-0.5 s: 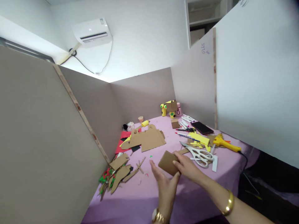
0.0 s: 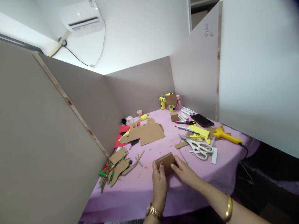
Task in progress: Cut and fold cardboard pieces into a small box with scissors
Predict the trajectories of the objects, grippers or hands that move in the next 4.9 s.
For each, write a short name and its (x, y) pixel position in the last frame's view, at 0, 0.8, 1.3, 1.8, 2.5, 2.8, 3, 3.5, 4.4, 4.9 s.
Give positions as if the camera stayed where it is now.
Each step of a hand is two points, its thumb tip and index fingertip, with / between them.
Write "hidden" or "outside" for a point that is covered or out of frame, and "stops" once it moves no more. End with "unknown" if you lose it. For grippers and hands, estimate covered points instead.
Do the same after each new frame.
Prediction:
brown and green cardboard piece: (166, 163) (167, 163) (176, 170) (185, 199) (195, 214) (196, 217) (197, 223) (196, 218) (187, 207) (171, 181)
left hand: (162, 162)/(161, 159) (158, 159)/(163, 160) (162, 158)/(174, 160) (189, 204)/(197, 201) (191, 204)/(200, 201) (188, 205)/(200, 199) (187, 208)/(198, 199) (180, 194)/(205, 210) (199, 219)/(171, 185) (171, 174)/(165, 170)
right hand: (169, 162)/(167, 159) (169, 154)/(169, 160) (175, 159)/(174, 156) (185, 184)/(188, 187) outside/(183, 182) outside/(181, 187) outside/(181, 188) outside/(183, 184) outside/(184, 185) (182, 200)/(174, 176)

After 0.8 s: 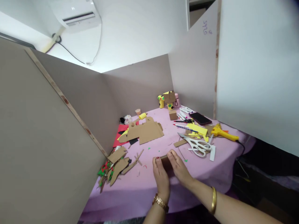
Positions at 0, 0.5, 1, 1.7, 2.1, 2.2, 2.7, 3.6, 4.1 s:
brown and green cardboard piece: (166, 163) (175, 170) (184, 198) (195, 213) (196, 216) (197, 221) (196, 217) (187, 206) (170, 180)
left hand: (157, 159)/(162, 159) (161, 158)/(174, 159) (189, 203)/(197, 200) (191, 203)/(199, 200) (188, 204)/(199, 198) (187, 207)/(197, 197) (180, 193)/(204, 209) (199, 217)/(170, 184) (171, 174)/(164, 170)
right hand: (168, 153)/(168, 160) (174, 158)/(173, 155) (185, 184)/(187, 186) outside/(183, 181) outside/(180, 186) outside/(180, 188) outside/(183, 183) outside/(184, 184) (182, 200)/(173, 175)

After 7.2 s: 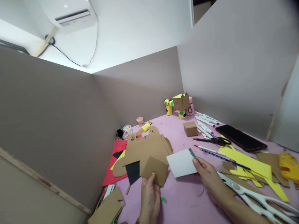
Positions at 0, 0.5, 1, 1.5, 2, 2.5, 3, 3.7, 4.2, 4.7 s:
brown and green cardboard piece: (155, 170) (164, 183) (161, 184) (175, 188) (172, 191) (168, 191) (169, 189) (176, 178) (165, 182) outside
plain white cardboard piece: (181, 163) (181, 162) (175, 164) (174, 164) (169, 163) (167, 160) (180, 167) (185, 170) (181, 170) (183, 203)
white printed cardboard piece: hidden hidden hidden hidden (182, 159) (186, 165) stops
brown and green cardboard piece with white lettering: (192, 154) (194, 153) (188, 158) (188, 163) (192, 159) (198, 169) stops
left hand: (155, 172)/(148, 163) (161, 171)/(158, 164) (168, 184)/(168, 181) (166, 175)/(163, 170) (162, 172)/(158, 170) (162, 173)/(160, 171) (159, 174)/(154, 167) (186, 196)/(165, 163) (170, 201)/(156, 164) outside/(164, 197)
right hand: (192, 158)/(185, 157) (192, 157)/(187, 155) (188, 163)/(181, 161) (185, 166)/(180, 166) (189, 161)/(184, 160) (190, 162)/(195, 148) (186, 165)/(180, 161) (182, 175)/(177, 167) (187, 170)/(183, 167) (193, 204)/(192, 205)

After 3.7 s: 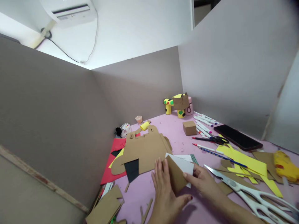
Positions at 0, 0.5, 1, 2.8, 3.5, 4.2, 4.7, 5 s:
brown and green cardboard piece: (176, 175) (164, 179) outside outside outside outside stops
plain white cardboard piece: (184, 167) (180, 167) (182, 199) (182, 194) (184, 194) stops
white printed cardboard piece: (185, 158) (185, 158) (185, 158) (185, 158) (182, 164) (209, 187) (210, 200) (210, 205)
left hand: (185, 192)/(164, 161) (169, 197)/(156, 161) outside/(164, 194) (174, 194)/(174, 194) (172, 192)/(174, 192) (173, 192)/(176, 194) (173, 194)/(176, 195) (172, 194)/(174, 191)
right hand: (181, 172)/(176, 164) (187, 167)/(182, 164) (192, 200)/(191, 200) (193, 197)/(180, 184) (184, 158)/(182, 152) (206, 179)/(198, 171) (217, 211)/(195, 184) (211, 215)/(194, 183)

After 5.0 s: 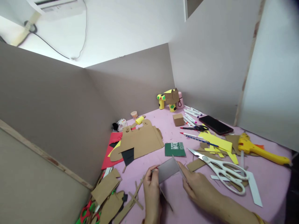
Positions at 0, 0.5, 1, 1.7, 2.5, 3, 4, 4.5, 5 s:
brown and green cardboard piece: (165, 198) (166, 198) (166, 197) (166, 198) (166, 197) (164, 194) (159, 190) (159, 186) (157, 186)
white printed cardboard piece: (180, 169) (182, 171) (184, 175) (183, 179) (183, 179) (182, 183) (182, 172) stops
brown and green cardboard piece with white lettering: (175, 149) (175, 149) (175, 149) (176, 142) (179, 219) (177, 204) (179, 200) (179, 194) (178, 197)
left hand: (158, 169)/(160, 168) (157, 168)/(159, 163) (158, 168)/(159, 164) (158, 169)/(160, 164) (159, 169)/(161, 165) (159, 169)/(161, 165) (161, 202)/(147, 166) (178, 199)/(150, 166) (173, 196)/(150, 167)
right hand: (186, 181)/(176, 162) (190, 185)/(177, 160) (192, 197)/(177, 161) (179, 139)/(178, 136) (180, 213)/(188, 215) (180, 202)/(171, 173) (183, 204)/(178, 154) (185, 205)/(177, 155) (186, 210)/(176, 157)

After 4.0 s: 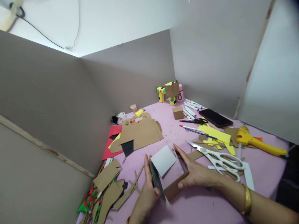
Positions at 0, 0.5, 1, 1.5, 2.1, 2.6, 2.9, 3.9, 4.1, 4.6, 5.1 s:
brown and green cardboard piece: (156, 179) (157, 175) (155, 175) (157, 177) (151, 178) (143, 173) (151, 173) (142, 147) stops
plain white cardboard piece: (164, 160) (164, 160) (164, 160) (164, 160) (164, 160) (164, 160) (157, 160) (149, 137) (148, 139) stops
white printed cardboard piece: (179, 162) (181, 163) (180, 163) (181, 164) (184, 163) (184, 157) (180, 158) (178, 161) (178, 162) (168, 165) (168, 165)
brown and green cardboard piece with white lettering: (176, 187) (176, 182) (175, 185) (176, 185) (181, 182) (184, 172) (179, 172) (169, 167) (169, 170) (166, 172) (175, 162)
left hand: (158, 189)/(146, 157) (175, 187)/(149, 157) (171, 184)/(149, 158) (173, 187)/(150, 159) (153, 179)/(143, 163) (142, 171)/(139, 167) (151, 165)/(144, 158) (141, 140)/(134, 139) (142, 142)/(132, 138) (161, 172)/(162, 175) unknown
right hand: (180, 191)/(176, 146) (181, 191)/(175, 147) (182, 196)/(175, 149) (183, 196)/(176, 149) (189, 188)/(181, 148) (190, 172)/(183, 151) (185, 174)/(179, 161) (172, 165)/(171, 161) (172, 165)/(171, 161) (173, 164)/(172, 160) (190, 156)/(181, 152)

